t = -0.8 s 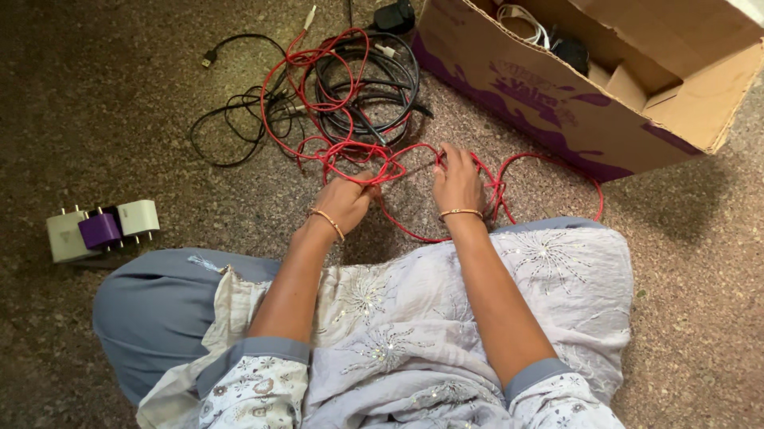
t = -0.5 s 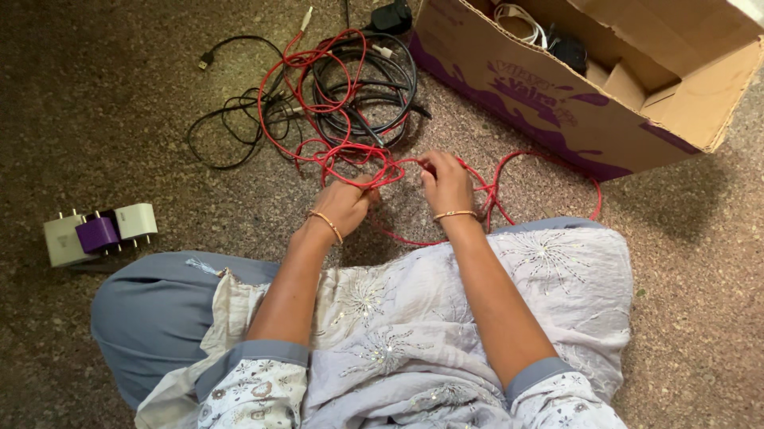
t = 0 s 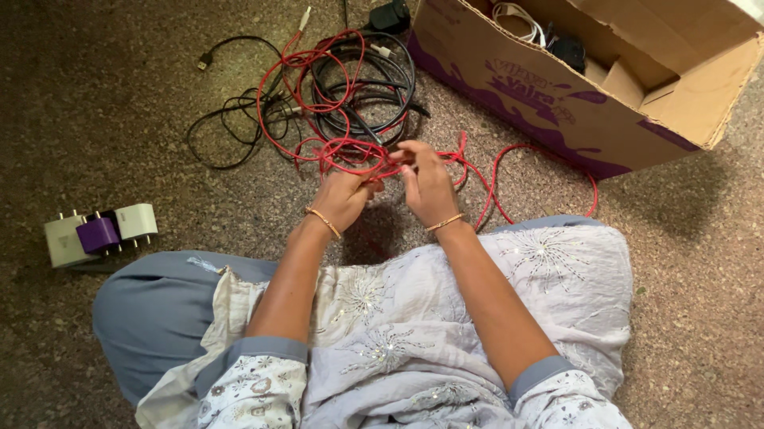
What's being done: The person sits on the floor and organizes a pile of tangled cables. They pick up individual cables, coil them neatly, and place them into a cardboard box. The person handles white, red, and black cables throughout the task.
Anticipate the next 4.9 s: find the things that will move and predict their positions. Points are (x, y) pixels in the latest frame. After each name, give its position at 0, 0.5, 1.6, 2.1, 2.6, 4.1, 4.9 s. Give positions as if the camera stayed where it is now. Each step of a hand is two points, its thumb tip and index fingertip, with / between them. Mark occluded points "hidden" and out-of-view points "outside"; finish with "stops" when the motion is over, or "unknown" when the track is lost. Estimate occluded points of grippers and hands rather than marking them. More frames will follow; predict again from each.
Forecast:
red cable with white plugs: (346, 153) (345, 151) (338, 146) (336, 141) (342, 146) (351, 153) (342, 153)
long red cable: (406, 161) (399, 159) (370, 238) (427, 148) (401, 165) (412, 214) (437, 179)
left hand: (369, 186)/(377, 182) (368, 172)/(373, 174) (349, 152)/(357, 166) (345, 150)/(355, 162) (358, 157)/(366, 165) (398, 228)/(407, 205) (329, 194)/(330, 168)
right hand: (405, 169)/(401, 153) (376, 194)/(371, 180) (387, 242)/(371, 241) (434, 169)/(428, 144) (384, 193)/(383, 178) (396, 237)/(392, 226) (446, 184)/(443, 188)

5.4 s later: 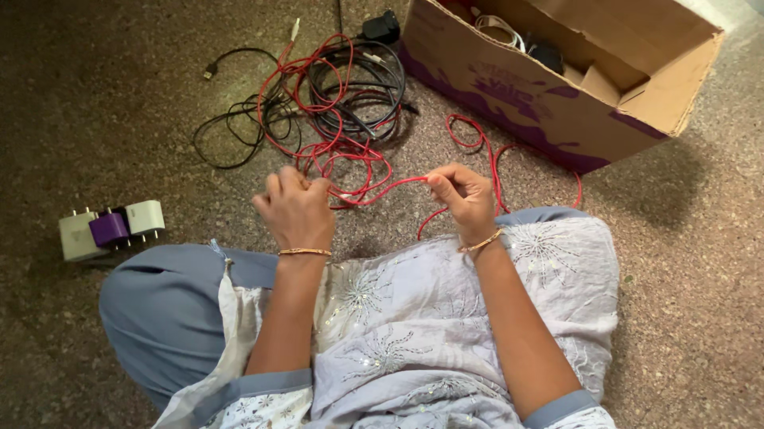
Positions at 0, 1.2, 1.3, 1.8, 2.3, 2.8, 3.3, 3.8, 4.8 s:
long red cable: (423, 179) (392, 171) (382, 159) (406, 192) (400, 199) (391, 207) (390, 204) (395, 201) (402, 202)
left hand: (322, 187)/(326, 185) (372, 190)/(382, 193) (363, 182)/(371, 183) (394, 214)/(402, 209) (389, 209)/(405, 206) (393, 222)/(403, 221) (388, 217)/(393, 219) (388, 214)/(405, 208) (383, 196)/(402, 209)
right hand: (435, 178)/(431, 181) (397, 176)/(393, 174) (394, 180)/(393, 179) (422, 164)/(410, 157) (410, 174)/(408, 159) (395, 179)/(395, 173) (385, 186)/(380, 171) (409, 172)/(391, 164) (414, 168)/(386, 169)

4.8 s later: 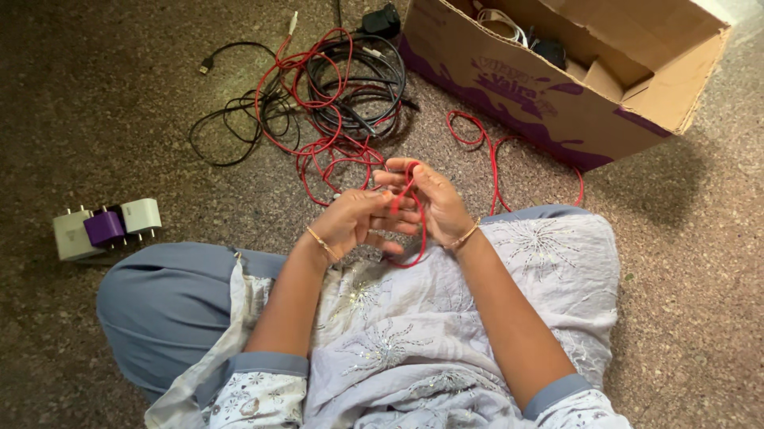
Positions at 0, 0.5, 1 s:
long red cable: (408, 200) (384, 200) (382, 200)
left hand: (389, 194)/(408, 207) (380, 186)/(383, 185) (370, 179)/(373, 175)
right hand: (421, 165)/(392, 166) (389, 184)/(389, 180) (388, 199)/(386, 199)

